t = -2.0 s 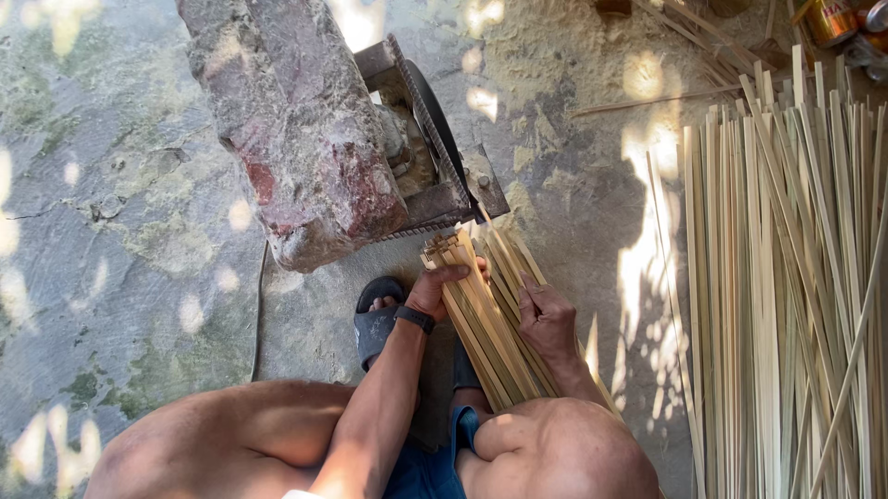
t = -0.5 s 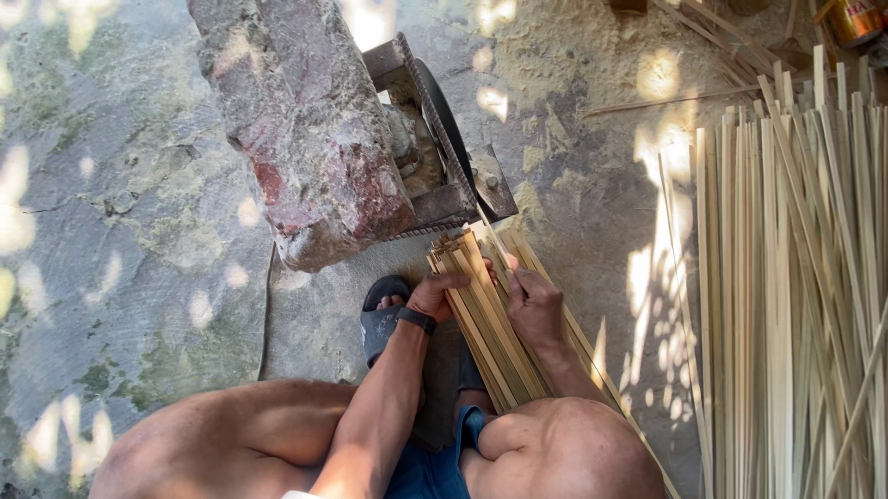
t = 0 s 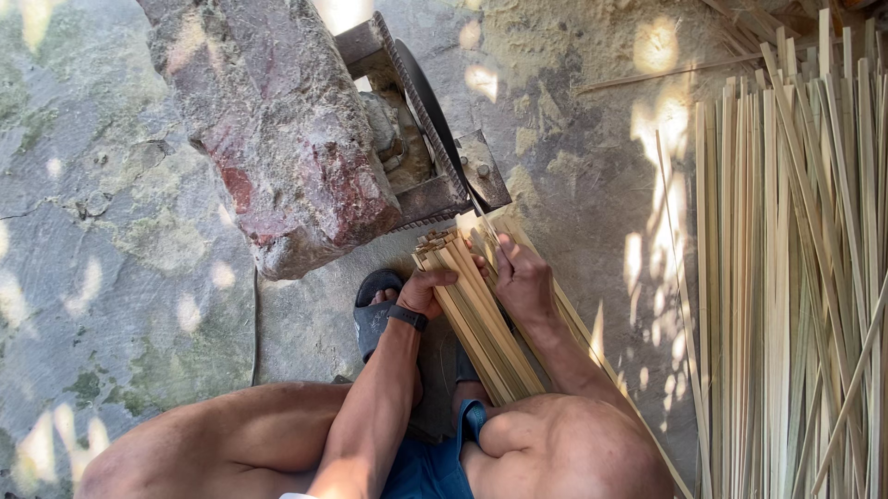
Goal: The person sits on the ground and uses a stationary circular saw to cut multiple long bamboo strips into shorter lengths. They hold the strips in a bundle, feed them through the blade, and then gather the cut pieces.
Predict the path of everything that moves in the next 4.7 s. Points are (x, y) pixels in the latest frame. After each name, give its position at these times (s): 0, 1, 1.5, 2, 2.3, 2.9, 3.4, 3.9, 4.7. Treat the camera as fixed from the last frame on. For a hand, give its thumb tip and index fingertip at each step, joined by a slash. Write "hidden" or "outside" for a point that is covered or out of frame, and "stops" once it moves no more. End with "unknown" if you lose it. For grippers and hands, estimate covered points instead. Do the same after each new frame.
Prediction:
thin bamboo strip: hidden (523, 298) (507, 264) hidden hidden hidden hidden hidden hidden
thin bamboo strip: hidden hidden hidden (520, 297) (516, 278) (515, 269) hidden hidden hidden
thin bamboo strip: hidden hidden hidden hidden hidden hidden (523, 294) (505, 260) hidden
left hand: (451, 277)/(467, 250) (464, 265)/(472, 254) (469, 260)/(468, 247) (470, 262)/(473, 252) (462, 267)/(474, 250) (471, 264)/(471, 247) stops
right hand: (499, 251)/(498, 239) (513, 290)/(515, 282) (490, 238)/(491, 222) (506, 295)/(507, 282) (507, 271)/(507, 256) (499, 248)/(499, 238) (513, 297)/(521, 276) (487, 233)/(487, 222) (507, 257)/(506, 241)

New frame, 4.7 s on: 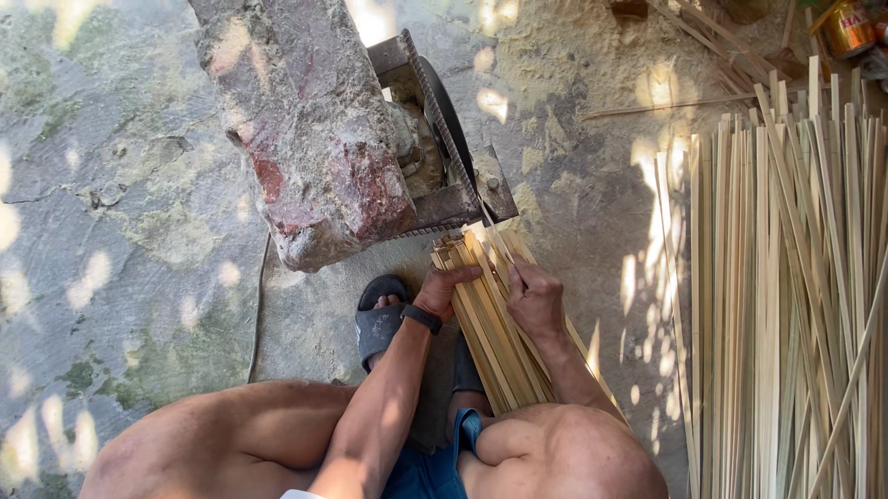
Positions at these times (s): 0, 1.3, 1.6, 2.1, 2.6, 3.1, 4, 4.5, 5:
thin bamboo strip: hidden hidden (522, 319) (517, 280) hidden hidden hidden hidden hidden
thin bamboo strip: hidden hidden hidden hidden (523, 316) (514, 276) hidden hidden hidden
thin bamboo strip: hidden hidden hidden hidden hidden hidden (519, 310) (530, 294) hidden
right hand: (513, 266)/(513, 251) (500, 250)/(499, 236) (514, 320)/(522, 302) (505, 261)/(505, 250) (517, 319)/(523, 303) (501, 255)/(503, 243) (515, 308)/(515, 301) (520, 285)/(524, 272) (514, 280)/(517, 267)

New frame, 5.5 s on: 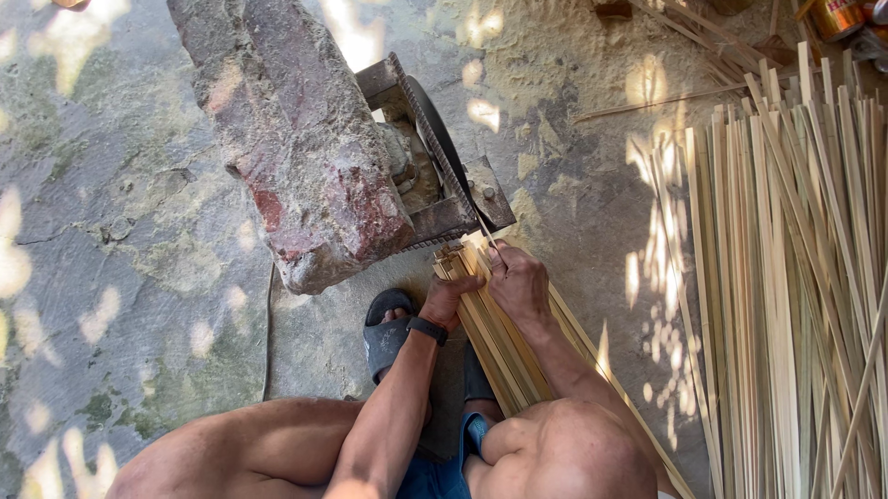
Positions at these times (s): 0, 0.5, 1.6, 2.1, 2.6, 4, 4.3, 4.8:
thin bamboo strip: hidden hidden hidden (534, 308) (520, 287) hidden hidden hidden
thin bamboo strip: hidden hidden hidden hidden hidden (517, 323) (541, 314) (515, 278)
right hand: (491, 250)/(494, 248) (539, 311)/(528, 308) (498, 259)/(497, 243) (522, 299)/(521, 286) (508, 268)/(509, 254) (512, 331)/(515, 316) (527, 315)/(529, 296) (498, 256)/(498, 248)

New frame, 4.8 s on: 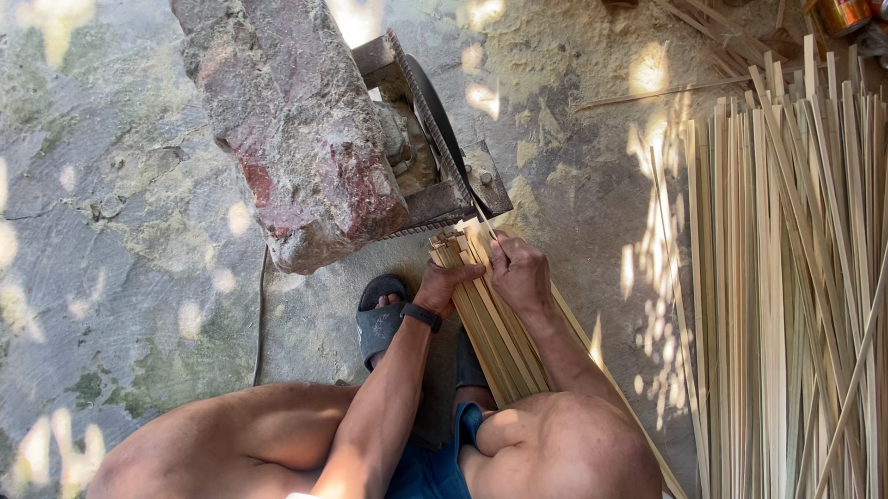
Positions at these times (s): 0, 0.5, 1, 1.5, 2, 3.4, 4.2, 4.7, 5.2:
thin bamboo strip: hidden (510, 315) (528, 289) (509, 266) hidden hidden hidden hidden hidden
right hand: (493, 243)/(493, 235) (509, 323)/(513, 305) (516, 283)/(517, 268) (498, 249)/(498, 237) (521, 295)/(530, 281) (492, 244)/(493, 227) (492, 245)/(494, 232) (518, 273)/(518, 260) (522, 307)/(534, 287)

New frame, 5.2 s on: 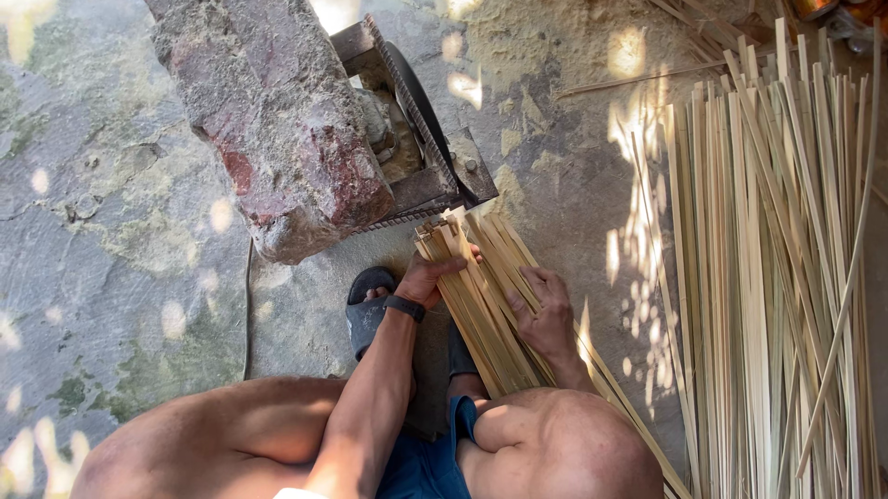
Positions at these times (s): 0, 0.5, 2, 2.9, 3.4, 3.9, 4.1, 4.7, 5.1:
thin bamboo strip: hidden hidden hidden hidden (521, 285) (516, 286) (503, 259) hidden hidden
thin bamboo strip: hidden hidden hidden hidden hidden hidden hidden (504, 294) (495, 257)
right hand: (511, 292)/(522, 272) (499, 256)/(500, 242) (482, 239)/(484, 221) (490, 240)/(491, 226) (518, 286)/(518, 266) (508, 282)/(508, 263) (493, 251)/(491, 230) (504, 296)/(503, 272) (488, 239)/(487, 228)

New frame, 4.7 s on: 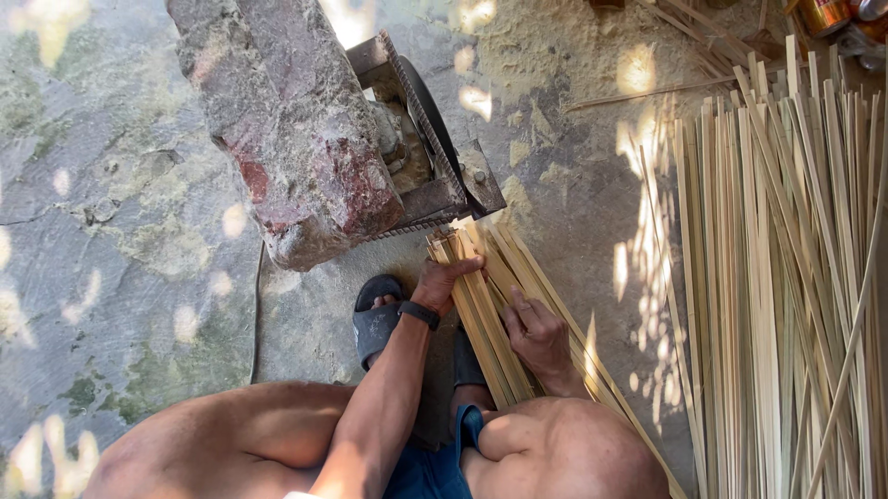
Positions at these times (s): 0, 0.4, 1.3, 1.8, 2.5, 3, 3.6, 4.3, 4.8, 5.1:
thin bamboo strip: (511, 305) (503, 268) hidden hidden hidden hidden hidden hidden hidden hidden
thin bamboo strip: hidden hidden hidden (511, 281) (501, 260) hidden hidden hidden hidden hidden
thin bamboo strip: hidden hidden hidden hidden hidden hidden hidden hidden (508, 297) (497, 255)
right hand: (510, 306)/(510, 282) (495, 249)/(495, 239) (513, 299)/(511, 296) (507, 274)/(505, 264) (488, 240)/(487, 234) (497, 259)/(497, 240) (516, 298)/(519, 274) (487, 241)/(488, 233) (502, 294)/(502, 278) (484, 241)/(486, 223)

